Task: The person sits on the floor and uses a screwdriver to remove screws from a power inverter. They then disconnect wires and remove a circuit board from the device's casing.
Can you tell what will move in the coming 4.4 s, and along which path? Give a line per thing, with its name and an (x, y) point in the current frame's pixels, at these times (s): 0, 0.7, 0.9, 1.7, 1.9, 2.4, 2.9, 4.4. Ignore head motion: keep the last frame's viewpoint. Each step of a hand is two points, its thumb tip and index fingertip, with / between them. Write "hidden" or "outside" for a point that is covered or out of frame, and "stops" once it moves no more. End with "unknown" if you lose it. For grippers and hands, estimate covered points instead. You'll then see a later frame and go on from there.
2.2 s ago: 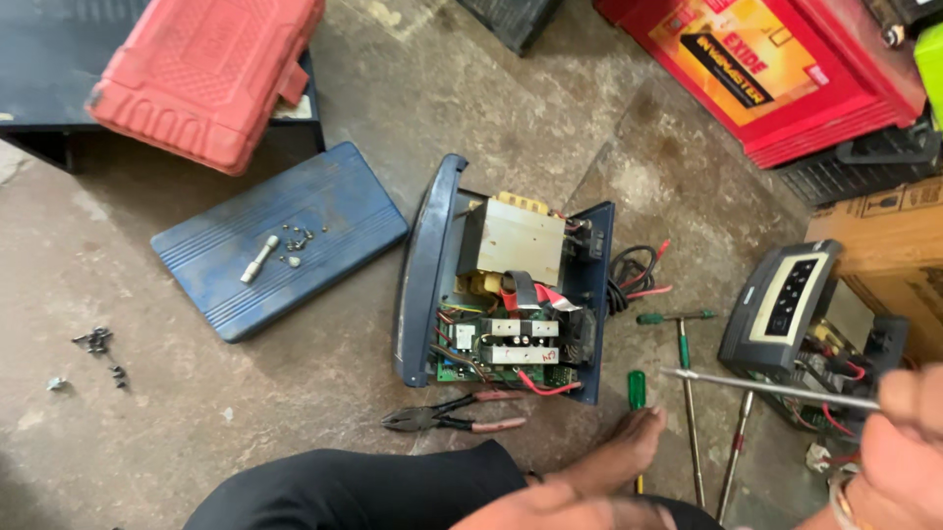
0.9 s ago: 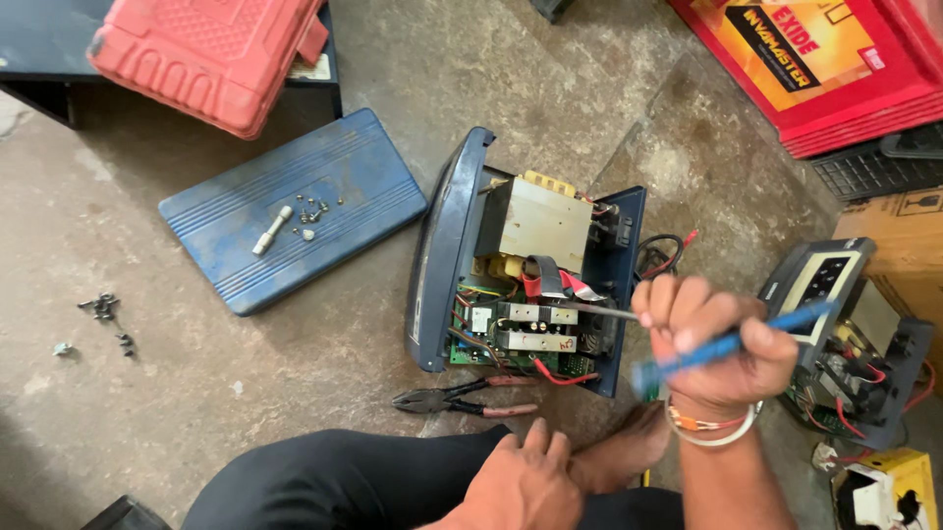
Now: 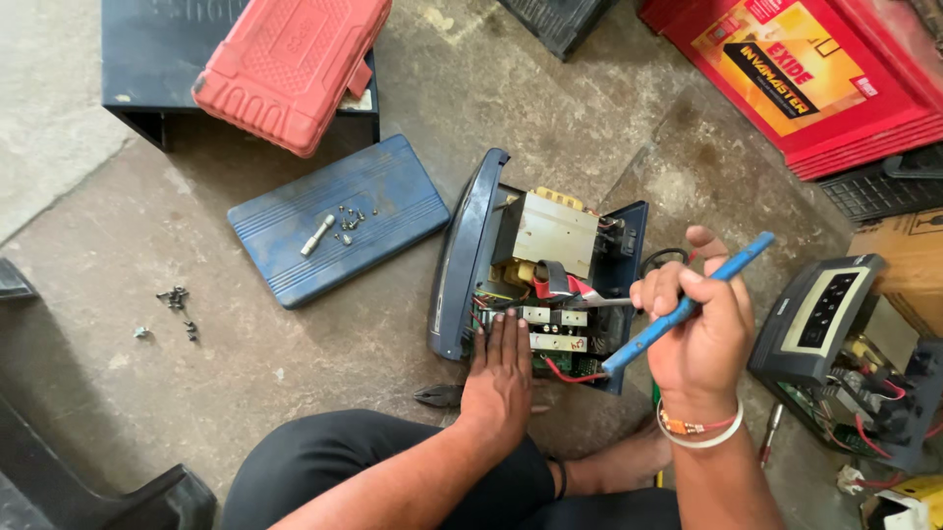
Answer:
blue T-handle socket wrench: (659, 302) (650, 305) (643, 301) (635, 286) (626, 299) (632, 289) (644, 289) (634, 265)
left hand: (538, 394)/(517, 322) (519, 351)/(531, 304) (517, 350)/(532, 305) (517, 338)/(532, 309) (520, 343)/(528, 302) (573, 346)/(556, 340) (594, 313)/(600, 297) (596, 303)/(575, 291)
right hand: (690, 276)/(687, 232) (670, 260)/(677, 242) (667, 257)/(674, 241) (650, 270)/(620, 237) (623, 263)/(620, 237) (684, 291)/(656, 267) (675, 251)/(634, 271) (637, 278)/(622, 259)

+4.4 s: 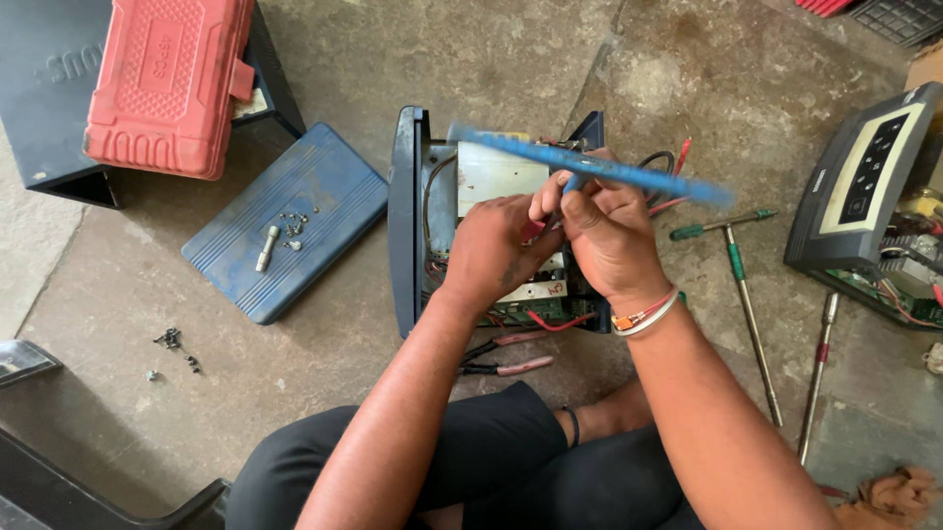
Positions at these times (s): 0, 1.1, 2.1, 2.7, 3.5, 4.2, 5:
blue T-handle socket wrench: (572, 185) (565, 209) (582, 207) (582, 210) (581, 222) (587, 218) (818, 186)
left hand: (561, 233)/(537, 225) (563, 241)/(531, 231) (541, 251)/(539, 237) (552, 243)/(529, 237) (543, 254)/(534, 235) (525, 261)/(535, 221) (502, 281)/(503, 274)
right hand: (574, 200)/(562, 181) (587, 193)/(551, 174) (592, 158)/(566, 193) (595, 164)/(551, 183) (608, 154)/(541, 162) (630, 157)/(545, 175) (866, 143)/(773, 168)

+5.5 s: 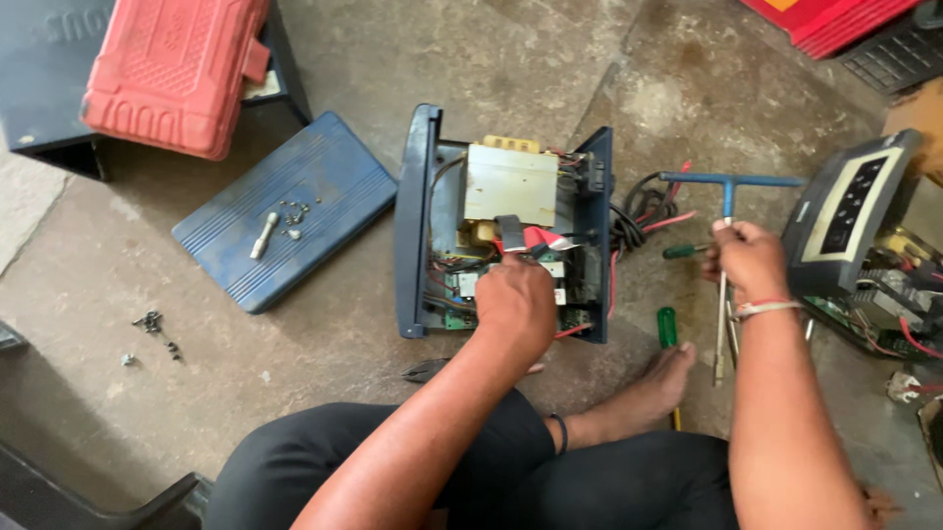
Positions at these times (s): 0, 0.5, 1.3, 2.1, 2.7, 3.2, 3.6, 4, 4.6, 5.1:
blue T-handle socket wrench: (726, 236) (694, 258) (705, 255) stops
green circuit board with heat sinks: (501, 294) (501, 294) (501, 294) (501, 294) (501, 294) (501, 294) (501, 294) (501, 294) (501, 294) (524, 300)
left hand: (530, 295)/(523, 279) (506, 336)/(484, 275) (482, 306)/(482, 296) (514, 306)/(522, 282) (502, 304)/(516, 297) (485, 294)/(502, 265) (451, 342)/(450, 318) (492, 301)/(491, 291) (493, 271)/(489, 274) (485, 265)/(481, 268)
right hand: (717, 225)/(712, 235) (686, 258)/(686, 264) (542, 334)/(555, 317) (562, 362)/(568, 344) (575, 364)/(564, 330) (570, 348)/(566, 325) (513, 352)/(515, 332) (508, 346)/(504, 309) (507, 340)/(499, 306) (520, 342)/(525, 278)

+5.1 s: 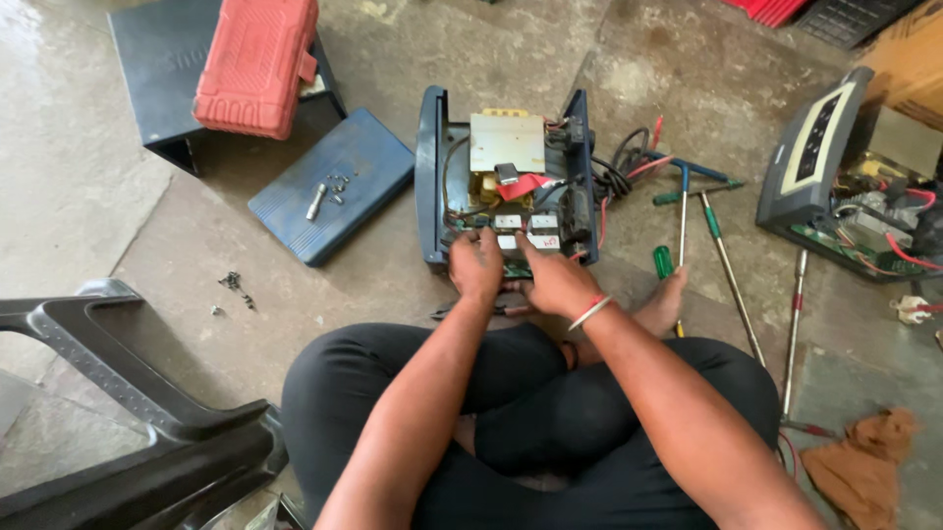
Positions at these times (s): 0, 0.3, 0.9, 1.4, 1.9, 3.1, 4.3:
left hand: (490, 231)/(489, 239) (517, 244)/(510, 250) (526, 282)/(526, 269) (535, 271)/(532, 263) (529, 269)/(530, 267) (521, 267)/(522, 272) (542, 278)/(539, 272)
right hand: (522, 286)/(522, 234) (575, 245)/(568, 226) (574, 311)/(559, 264) (556, 291)/(557, 274) (551, 271)/(555, 261) (539, 271)/(534, 269) (566, 286)/(563, 277)

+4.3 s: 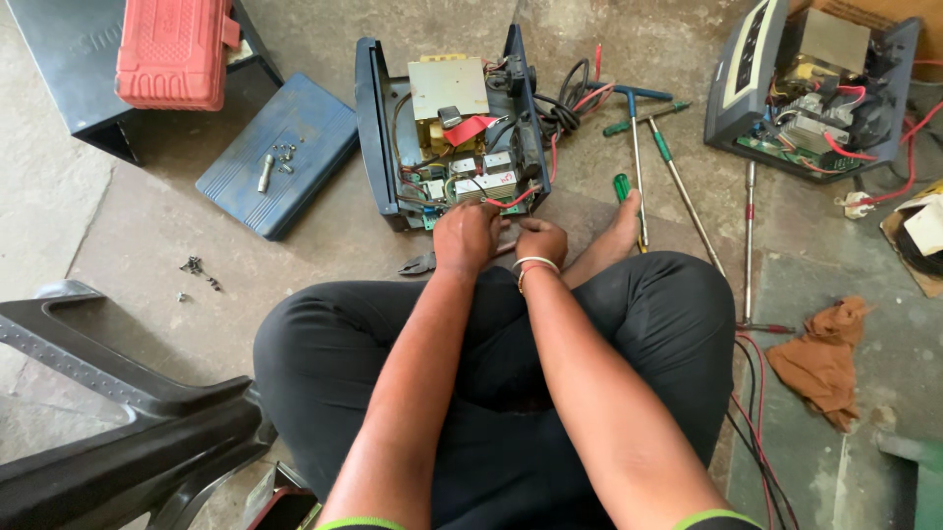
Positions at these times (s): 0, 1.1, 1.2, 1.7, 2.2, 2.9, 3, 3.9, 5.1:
green circuit board with heat sinks: (471, 185) (472, 191) (472, 190) (470, 184) (477, 182) (456, 195) (456, 193) (460, 209) (463, 216)
left hand: (498, 220)/(495, 215) (487, 230)/(489, 234) (487, 229)/(488, 235) (482, 216)/(484, 210) (482, 194)/(473, 197) (407, 140)/(419, 137) (409, 139)/(423, 138) (416, 140)/(419, 139) (439, 175)/(423, 154)
right hand: (527, 229)/(523, 220) (507, 210)/(513, 210) (507, 209)/(513, 210) (499, 210)/(505, 215) (469, 226)/(472, 227) (477, 210)/(466, 161) (474, 210)/(463, 156) (475, 212)/(468, 177) (501, 234)/(494, 212)

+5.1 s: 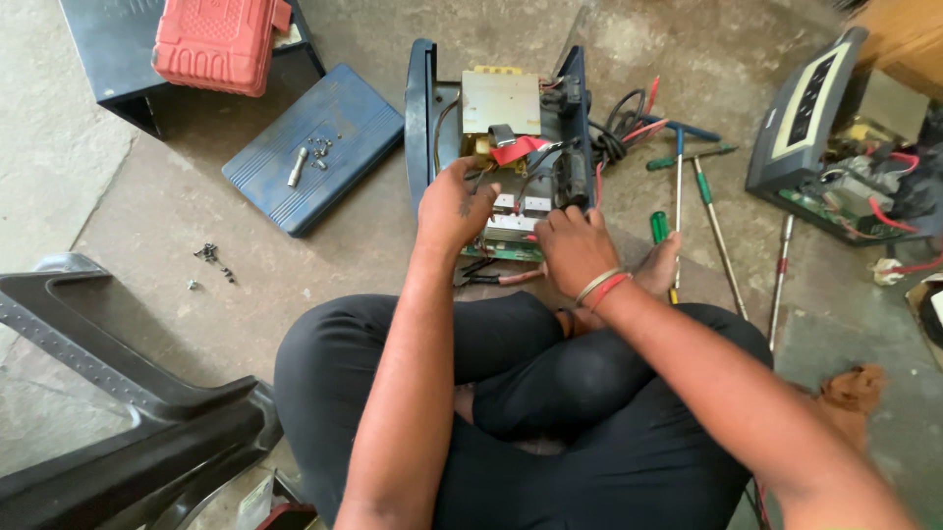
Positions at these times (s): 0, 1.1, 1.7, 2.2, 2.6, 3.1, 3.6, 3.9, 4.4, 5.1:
left hand: (496, 186)/(479, 159) (535, 234)/(545, 207) (525, 261)/(536, 224) (474, 221)/(477, 186) (504, 289)/(501, 236) (542, 309)/(536, 256) (551, 318)/(545, 262) (552, 310)/(542, 253) (528, 306)/(526, 277) (637, 227)/(623, 215)
right hand: (547, 255)/(543, 232) (551, 211)/(554, 193) (549, 220)/(548, 198) (525, 200)/(523, 189) (511, 214)/(517, 215) (497, 199)/(512, 204) (507, 180)/(515, 198) (507, 208)/(522, 213) (526, 192)/(529, 193) (533, 200)/(531, 194)

